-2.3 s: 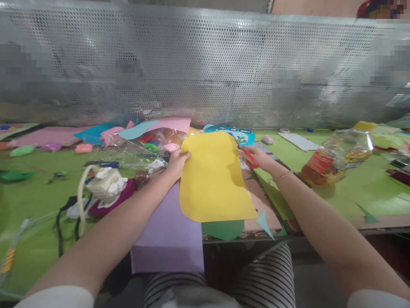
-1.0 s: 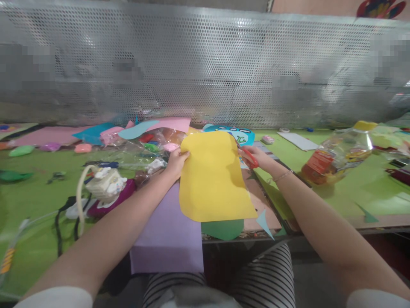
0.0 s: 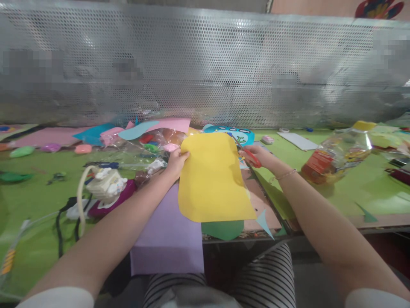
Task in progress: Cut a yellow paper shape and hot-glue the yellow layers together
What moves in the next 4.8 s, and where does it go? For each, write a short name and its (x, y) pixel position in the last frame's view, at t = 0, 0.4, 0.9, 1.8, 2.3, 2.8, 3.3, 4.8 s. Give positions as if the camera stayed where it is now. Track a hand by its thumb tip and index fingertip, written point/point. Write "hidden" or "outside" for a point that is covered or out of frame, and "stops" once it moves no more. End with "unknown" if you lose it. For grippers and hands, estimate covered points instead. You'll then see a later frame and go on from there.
bright yellow paper sheet: (212, 179) (209, 188) (205, 197) (205, 197) (206, 196) (209, 187) (211, 188) (212, 171)
left hand: (192, 154)/(190, 152) (194, 157)/(193, 155) (196, 160)/(197, 158) (197, 161)/(197, 158) (197, 160)/(197, 158) (194, 158)/(193, 155) (195, 158)/(193, 154) (189, 151)/(186, 149)
right hand: (239, 153)/(246, 159) (244, 153)/(252, 156) (243, 165)/(245, 165) (241, 166)/(242, 166) (244, 161)/(247, 162) (242, 159)/(249, 161) (240, 157)/(246, 159) (235, 154)/(241, 162)

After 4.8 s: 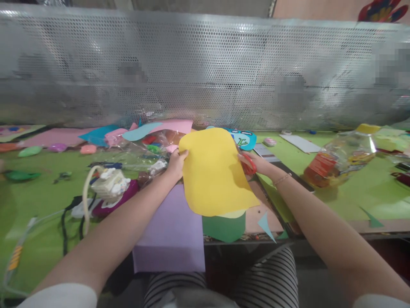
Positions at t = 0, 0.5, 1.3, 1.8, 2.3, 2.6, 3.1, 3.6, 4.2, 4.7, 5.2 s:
bright yellow paper sheet: (214, 173) (211, 164) (215, 159) (213, 164) (214, 172) stops
red-handled scissors: (246, 161) (247, 163) (249, 153) (248, 156) (247, 158) (246, 159) (245, 158) (246, 158) (246, 157) (246, 157) (247, 153)
left hand: (191, 152)/(188, 150) (186, 152)/(185, 147) (194, 153)/(195, 148) (195, 158)/(194, 153) (199, 158)/(197, 153) stops
right hand: (237, 156)/(242, 163) (238, 167)/(237, 162) (241, 158)/(243, 152) (240, 152)/(243, 158) (238, 153)/(244, 160) (237, 154)/(240, 161) (237, 154)/(241, 161) (238, 153)/(239, 160) (238, 153)/(239, 160) (237, 152)/(243, 159) (239, 150)/(246, 157)

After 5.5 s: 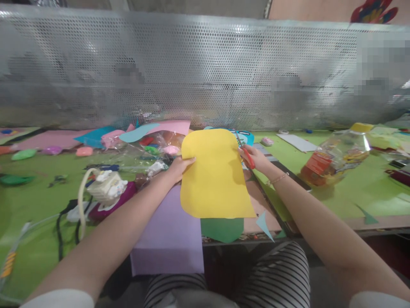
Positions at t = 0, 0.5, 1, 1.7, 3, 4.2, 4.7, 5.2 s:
bright yellow paper sheet: (213, 175) (213, 175) (213, 176) (213, 176) (208, 153) (215, 170) (222, 178) (216, 139)
red-handled scissors: (246, 154) (246, 156) (246, 156) (249, 155) (250, 153) (263, 146) (265, 148) (267, 149)
left hand: (199, 160)/(198, 156) (199, 160)/(198, 156) (199, 161)/(198, 156) (199, 161)/(198, 156) (184, 150)/(185, 147) (174, 144)/(192, 149) (180, 144)/(196, 152) (198, 154)/(206, 157)
right hand: (237, 151)/(244, 157) (236, 152)/(244, 158) (236, 152)/(245, 158) (241, 154)/(249, 159) (240, 154)/(243, 156) (253, 146)/(257, 145) unknown

